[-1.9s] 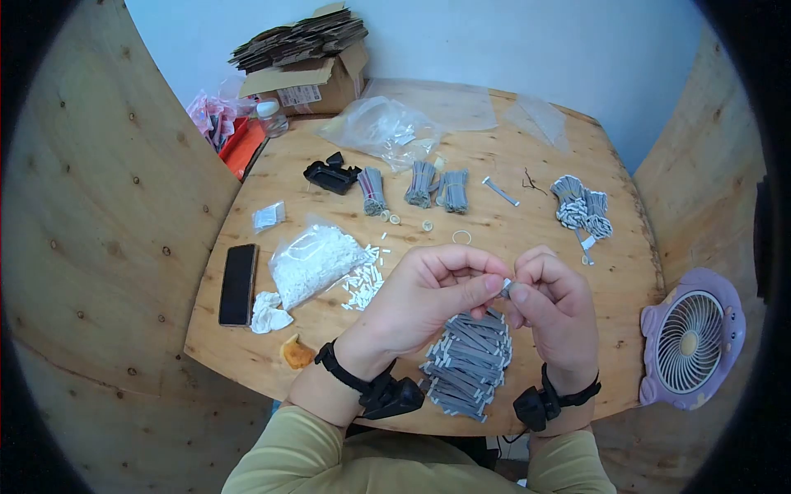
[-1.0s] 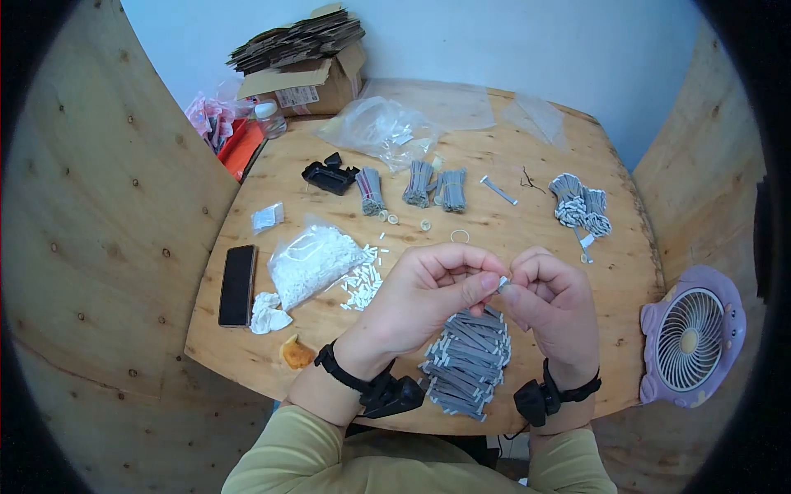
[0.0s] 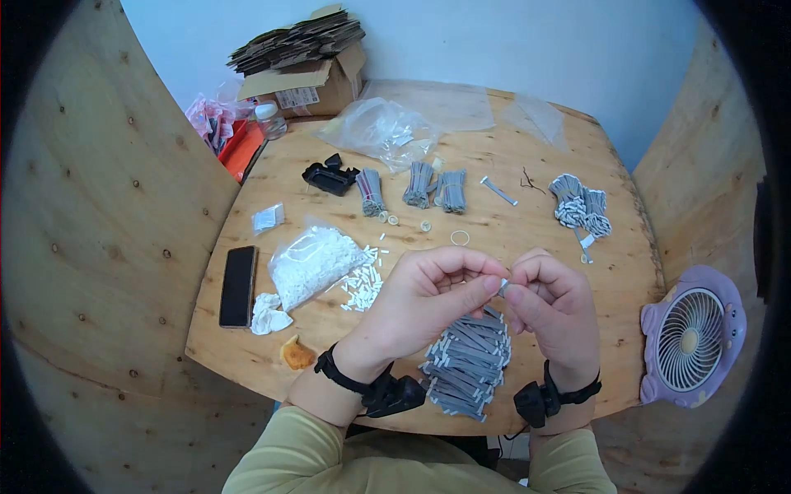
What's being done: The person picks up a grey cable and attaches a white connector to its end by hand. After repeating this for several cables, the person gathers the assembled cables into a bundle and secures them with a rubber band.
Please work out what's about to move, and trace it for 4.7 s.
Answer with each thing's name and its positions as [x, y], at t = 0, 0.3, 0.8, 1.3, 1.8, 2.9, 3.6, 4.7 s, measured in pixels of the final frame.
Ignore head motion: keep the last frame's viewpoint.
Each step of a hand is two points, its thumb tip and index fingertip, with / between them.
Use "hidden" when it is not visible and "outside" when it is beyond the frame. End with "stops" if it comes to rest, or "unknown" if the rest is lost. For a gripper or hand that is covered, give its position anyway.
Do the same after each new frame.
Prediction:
grey cable with white connector: [508, 288] [507, 288] [508, 292] [507, 288] [511, 293] [519, 300] [513, 293] [511, 285]
right hand: [511, 291]/[514, 289] [511, 293]/[512, 291] [511, 298]/[512, 296] [513, 290]/[513, 291] [516, 300]/[519, 296] [521, 306]/[523, 302] [523, 302]/[527, 290] [520, 293]/[528, 285]

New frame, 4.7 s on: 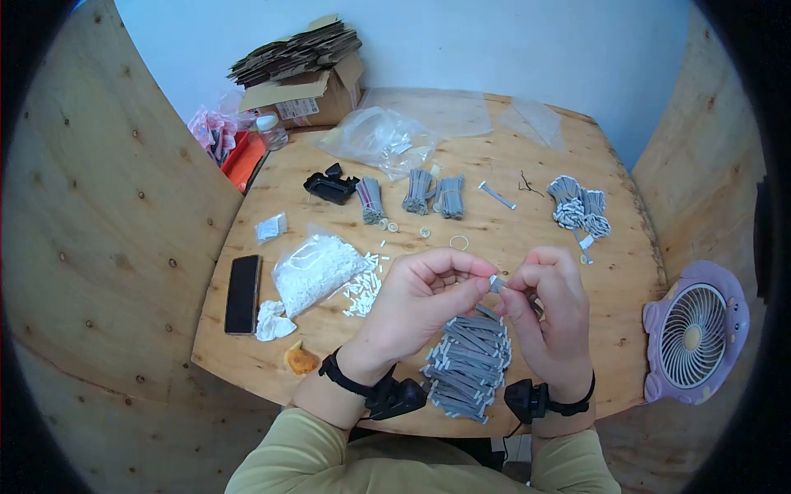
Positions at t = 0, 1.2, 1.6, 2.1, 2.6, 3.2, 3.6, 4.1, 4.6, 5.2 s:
right hand: [511, 294]/[518, 286] [506, 289]/[516, 283] [506, 288]/[518, 282] [502, 297]/[509, 284] [506, 302]/[508, 297] [507, 296]/[506, 290] [502, 299]/[503, 291] [505, 297]/[508, 290] [508, 290]/[507, 290] [500, 303]/[500, 303]

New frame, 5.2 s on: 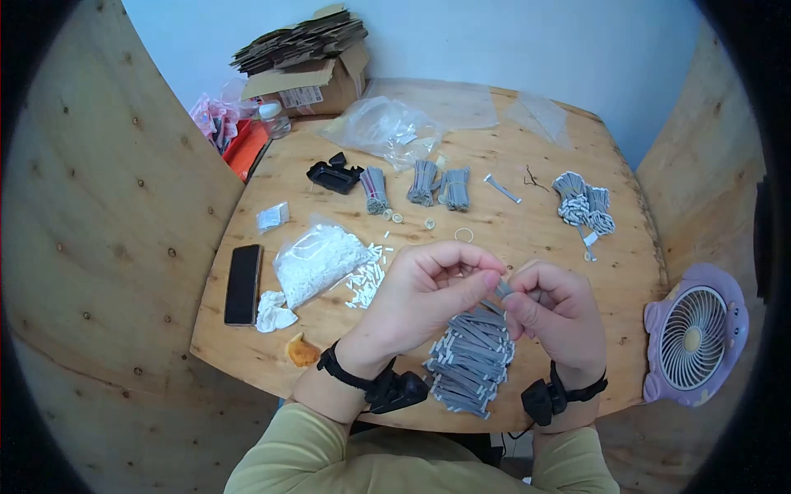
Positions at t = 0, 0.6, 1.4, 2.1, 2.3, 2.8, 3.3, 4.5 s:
bundle of grey cables with white connectors: [471, 357] [471, 357] [471, 357] [461, 367] [462, 368] [465, 360] [469, 353] [469, 312]
left hand: [494, 283]/[498, 268] [483, 275]/[481, 281] [401, 384]/[403, 367] [444, 406]/[452, 393] [437, 410]/[442, 393] [446, 393]/[450, 368] [463, 359]/[471, 349] [481, 351]/[473, 291]
right hand: [511, 298]/[511, 298] [513, 292]/[511, 291] [490, 327]/[492, 300] [464, 381]/[481, 329] [463, 371]/[479, 327] [459, 366]/[476, 335] [457, 358]/[465, 339] [456, 337]/[487, 281]

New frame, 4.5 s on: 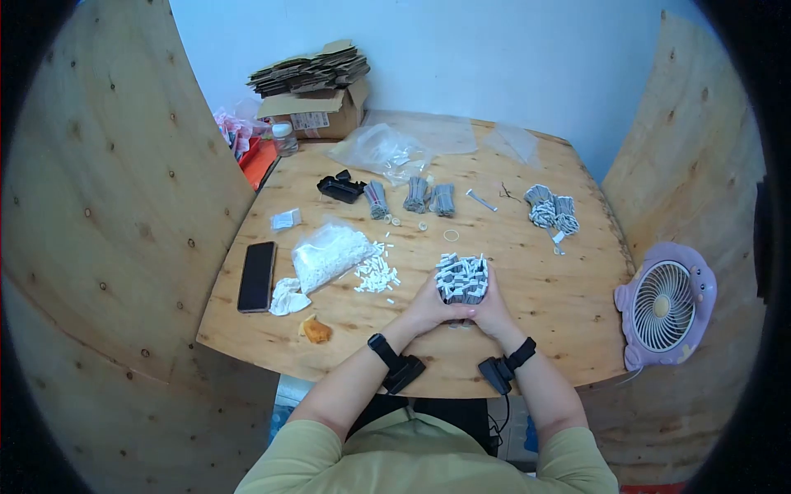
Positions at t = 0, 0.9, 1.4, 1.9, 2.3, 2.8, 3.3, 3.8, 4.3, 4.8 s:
left hand: [474, 309]/[463, 265] [471, 295]/[463, 248] [474, 301]/[461, 248] [475, 299]/[462, 249] [470, 294]/[465, 258] [471, 289]/[466, 263] [474, 293]/[470, 264] [475, 298]/[471, 266] [477, 304]/[464, 257] [478, 307]/[458, 250]
right hand: [452, 302]/[473, 260] [451, 296]/[469, 245] [459, 294]/[473, 245] [486, 267]/[477, 244] [478, 275]/[473, 243] [496, 264]/[477, 241] [481, 259]/[470, 241] [481, 253]/[466, 250] [468, 257]/[461, 253] [467, 258]/[466, 256]

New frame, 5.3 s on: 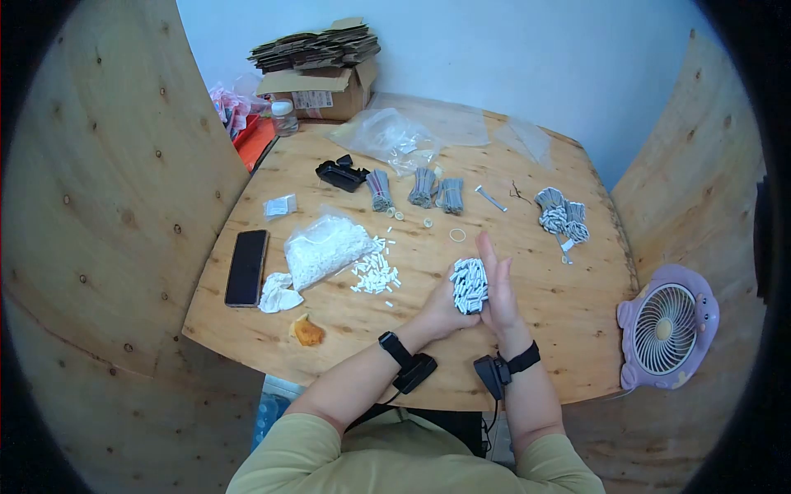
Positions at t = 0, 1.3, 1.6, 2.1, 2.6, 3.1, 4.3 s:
bundle of grey cables with white connectors: [470, 288] [438, 281] [459, 303] [458, 306] [458, 308] [444, 287] [427, 275]
pale rubber band: [457, 235] [457, 235] [457, 235] [457, 235] [457, 235] [457, 235] [468, 250]
left hand: [483, 315]/[478, 268] [456, 281]/[459, 272] [476, 309]/[480, 289] [470, 311]/[481, 303] [470, 306]/[480, 303] [461, 281]/[463, 274] [441, 268]/[445, 258]
right hand: [508, 255]/[478, 239] [467, 295]/[466, 278] [471, 296]/[478, 260] [484, 284]/[476, 265] [480, 285]/[476, 276] [468, 286]/[471, 266] [473, 240]/[477, 239]

